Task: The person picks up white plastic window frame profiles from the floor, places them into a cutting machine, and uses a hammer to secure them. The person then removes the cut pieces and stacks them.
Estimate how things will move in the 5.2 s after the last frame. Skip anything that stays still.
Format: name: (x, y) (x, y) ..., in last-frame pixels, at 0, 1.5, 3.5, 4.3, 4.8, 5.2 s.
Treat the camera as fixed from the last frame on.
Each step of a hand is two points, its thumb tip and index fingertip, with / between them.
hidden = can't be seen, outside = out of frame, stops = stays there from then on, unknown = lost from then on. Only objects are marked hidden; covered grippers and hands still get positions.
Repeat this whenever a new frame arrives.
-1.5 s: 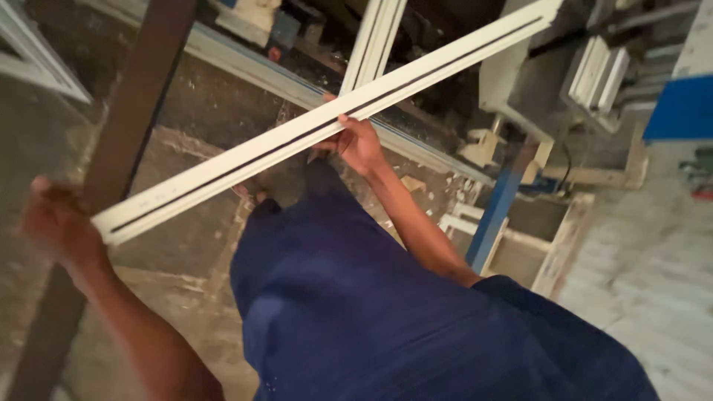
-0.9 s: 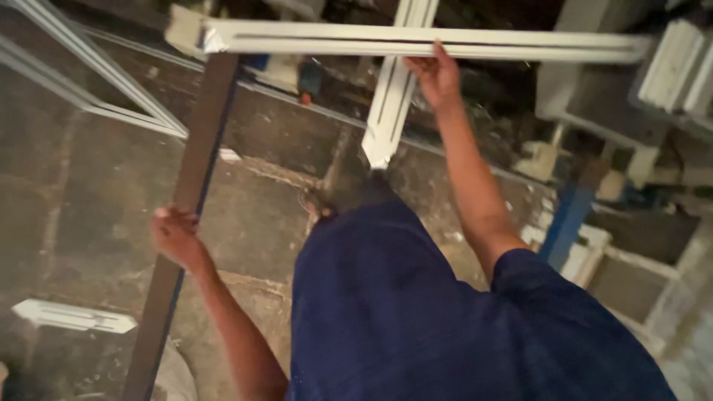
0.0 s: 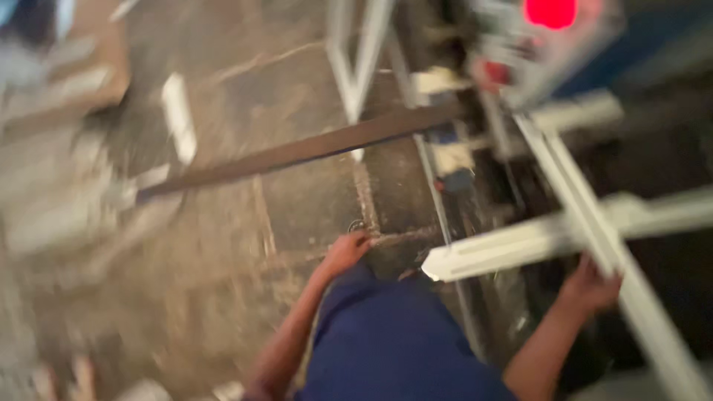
long white plastic window profile: (602, 239) (526, 218) (588, 204) (497, 213) (469, 223) (468, 224)
yellow-handled chisel: hidden hidden hidden hidden (457, 289) (458, 253)
left hand: (371, 245)/(371, 239) (385, 251)/(380, 255) (421, 227)/(418, 228) (419, 231)/(408, 227) (426, 230)/(423, 227) (430, 231)/(431, 234)
right hand: (626, 266)/(617, 243) (560, 188)/(585, 209) unknown

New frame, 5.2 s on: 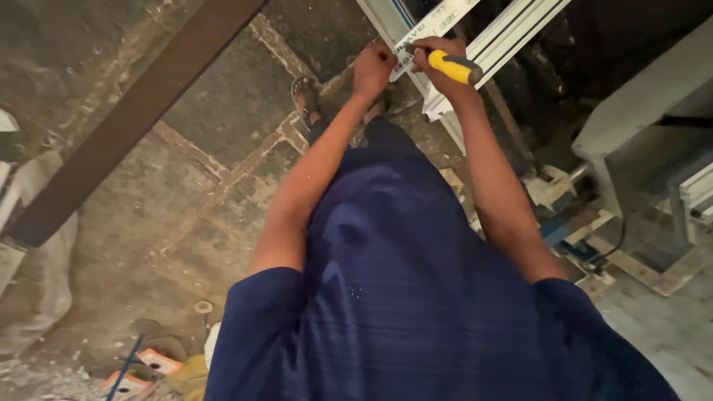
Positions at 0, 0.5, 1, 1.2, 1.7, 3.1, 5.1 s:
long white plastic window profile: (446, 14) (446, 15) (445, 11) (429, 22) outside outside outside
yellow-handled chisel: (443, 62) (447, 52) (425, 134) (441, 111) (415, 48) (417, 46) hidden
left hand: (398, 52)/(398, 55) (402, 50)/(398, 51) (400, 45)/(394, 42) (402, 66)/(391, 58) (393, 39)/(381, 37) (91, 20)/(80, 28) (424, 53)/(422, 32)
right hand: (417, 53)/(414, 47) (416, 46)/(412, 45) (399, 127)/(399, 127) (411, 102)/(414, 101) (395, 71)/(404, 43) (419, 62)/(426, 37) unknown

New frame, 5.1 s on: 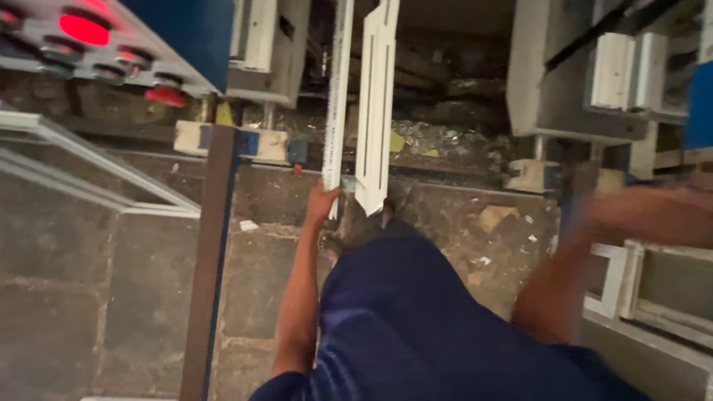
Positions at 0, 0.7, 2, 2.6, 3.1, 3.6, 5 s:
long white plastic window profile: (338, 78) (371, 155) outside outside hidden hidden outside
left hand: (343, 185)/(333, 175) (219, 316)/(262, 302) (251, 323)/(260, 302) (277, 306)/(284, 287) (263, 308)/(273, 294) (272, 230)/(266, 227) (293, 160)/(297, 160)

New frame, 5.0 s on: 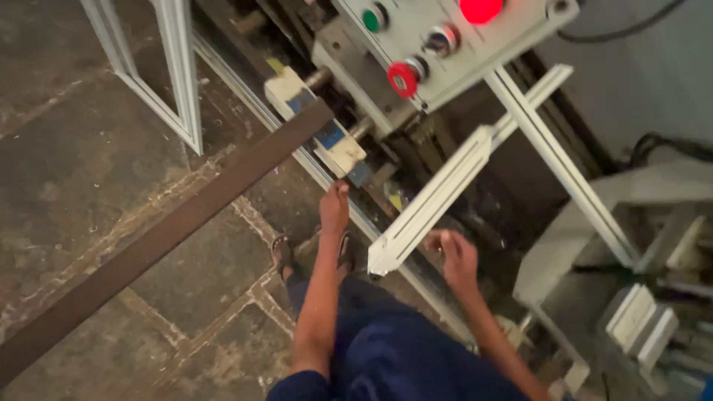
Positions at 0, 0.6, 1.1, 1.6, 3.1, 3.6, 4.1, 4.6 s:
left hand: (346, 181)/(345, 181) (351, 173)/(350, 181) (348, 165)/(346, 174) (325, 194)/(320, 193) (224, 167)/(213, 188) stops
right hand: (446, 234)/(431, 236) (449, 232)/(436, 244) (403, 208)/(398, 211) (306, 189)/(308, 184) (318, 275)/(318, 265) (319, 275)/(333, 267) (317, 263)/(332, 253) (288, 215)/(298, 210)

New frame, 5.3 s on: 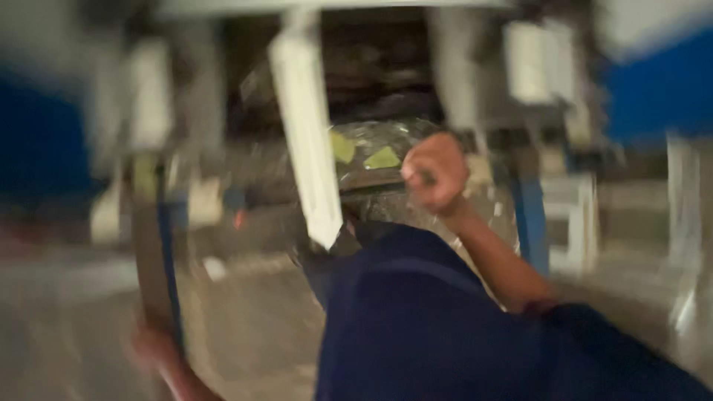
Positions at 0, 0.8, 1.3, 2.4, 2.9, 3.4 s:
left hand: (142, 289)/(146, 313) (125, 307)/(138, 326) (133, 307)/(139, 322) (127, 305)/(132, 311) (123, 306)/(130, 312) (120, 304)/(129, 310)
right hand: (410, 171)/(419, 168) (595, 161)/(680, 192) (515, 166)/(577, 177) (268, 262)/(261, 249) (202, 225)/(225, 207) (241, 174)/(208, 208)

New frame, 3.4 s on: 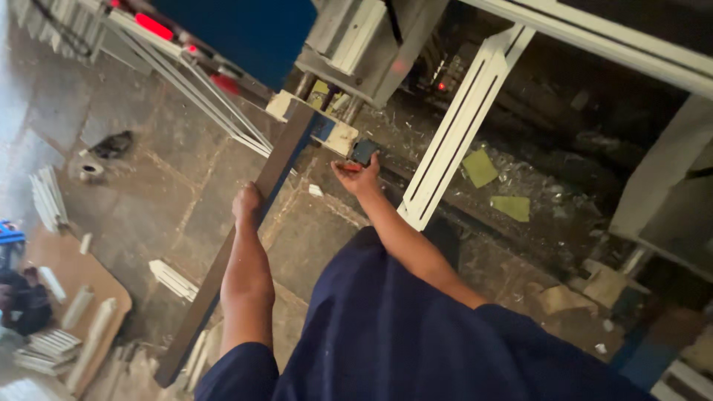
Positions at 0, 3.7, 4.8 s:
left hand: (254, 174)/(256, 181) (226, 123)/(214, 110) (220, 100)/(183, 49)
right hand: (382, 139)/(343, 149) outside unknown

